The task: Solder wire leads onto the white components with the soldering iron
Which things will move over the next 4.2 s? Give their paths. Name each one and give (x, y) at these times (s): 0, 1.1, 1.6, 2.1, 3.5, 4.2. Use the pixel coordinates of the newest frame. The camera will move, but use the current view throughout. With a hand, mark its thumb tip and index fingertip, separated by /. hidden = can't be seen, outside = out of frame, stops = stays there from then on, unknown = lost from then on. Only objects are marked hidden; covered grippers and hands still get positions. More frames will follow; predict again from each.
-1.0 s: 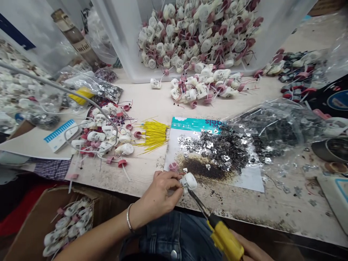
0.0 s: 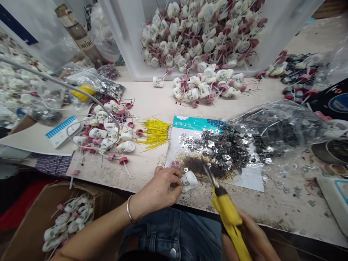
yellow soldering iron: (227, 210) (204, 193) (219, 204) (219, 197) (238, 192) (203, 176)
white component with pink cap: hidden hidden hidden hidden (199, 118) (187, 169)
left hand: (180, 186)/(184, 195) (182, 184)/(183, 185) (183, 191)/(185, 184) unknown
right hand: (227, 230)/(228, 216) (198, 192)/(195, 193) (210, 204)/(210, 209) (211, 198)/(212, 199) (230, 199)/(234, 201) (192, 177)/(196, 182)

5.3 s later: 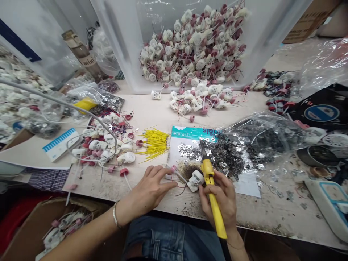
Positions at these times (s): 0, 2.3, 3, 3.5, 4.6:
yellow soldering iron: (210, 186) hidden (221, 199) (211, 204) (213, 203)
white component with pink cap: (195, 181) (198, 182) (188, 192) stops
left hand: (167, 187)/(177, 187) (184, 183)/(178, 181) (184, 170)/(183, 176) stops

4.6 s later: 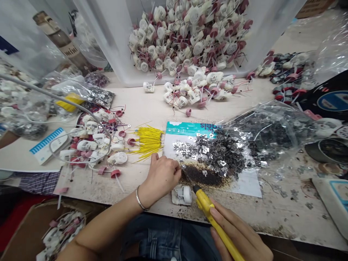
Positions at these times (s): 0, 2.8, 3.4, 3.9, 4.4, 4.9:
yellow soldering iron: (208, 208) (222, 216) (223, 217) (238, 213) (197, 201) (206, 189)
white component with pink cap: (182, 195) (183, 195) (184, 195) (182, 193) (181, 193) (189, 184)
thin yellow wire lead: hidden (192, 171) (193, 172) (188, 172) (173, 166) (180, 191)
left hand: (179, 169)/(176, 177) (192, 172)/(188, 178) (191, 170)/(189, 178) (186, 173)/(184, 175) (173, 168)/(179, 164) (184, 196)/(185, 197)
right hand: (218, 226)/(212, 212) (234, 235)/(233, 225) (231, 239)/(227, 226) (226, 224)/(237, 219) (192, 202)/(195, 210) (192, 190)/(198, 196)

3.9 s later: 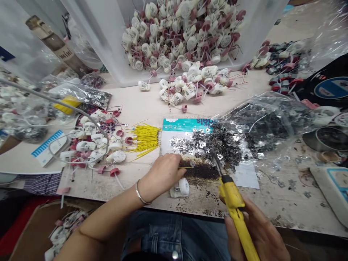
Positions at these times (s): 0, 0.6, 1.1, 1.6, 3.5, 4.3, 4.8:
yellow soldering iron: (234, 204) (193, 194) (202, 183) (196, 184) (203, 198) (205, 173) (208, 179)
white component with pink cap: (180, 188) (179, 188) (186, 179) (183, 176) (180, 182) hidden hidden
thin yellow wire lead: (185, 167) (168, 161) (177, 186) (177, 186) hidden hidden hidden
left hand: (183, 168)/(181, 170) (168, 163)/(174, 159) (181, 190)/(182, 191) (179, 188)/(181, 190) (169, 186)/(174, 193) unknown
right hand: (223, 216)/(233, 210) (189, 195)/(191, 202) (189, 184)/(194, 189) (184, 188)/(191, 197) (194, 209)/(193, 216) (196, 179)/(200, 187) (203, 188)/(203, 203)

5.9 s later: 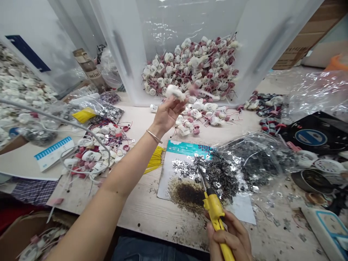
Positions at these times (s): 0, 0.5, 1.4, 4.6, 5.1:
yellow soldering iron: (216, 214) (224, 205) (203, 223) hidden hidden
white component with pink cap: (175, 93) (189, 203) (186, 207) (191, 202) (191, 202)
left hand: (177, 98)/(186, 98) (184, 192)/(197, 210) (171, 222)/(171, 225) (181, 207)/(175, 220) (183, 207)/(177, 220)
right hand: (208, 227)/(212, 241) (206, 211)/(218, 225) (187, 232)/(198, 245) unknown

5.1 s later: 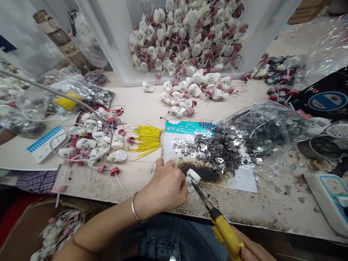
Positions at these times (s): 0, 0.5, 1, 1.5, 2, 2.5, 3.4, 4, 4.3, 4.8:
yellow soldering iron: hidden hidden (204, 187) (215, 190) (213, 188) (217, 186) (205, 191) (204, 189) (203, 186) (202, 181)
white component with pink cap: (192, 178) (191, 181) (185, 181) (184, 179) (184, 175) (185, 175) (180, 182) (181, 182) (181, 181) (180, 194)
left hand: (184, 184)/(179, 195) (186, 205)/(182, 180) (178, 162)/(181, 170) (176, 158)/(177, 163) (178, 155)/(177, 162) (177, 154)/(177, 162) (174, 158)/(174, 162) (174, 158)/(175, 162) (174, 157)/(175, 162) (172, 170)/(173, 175)

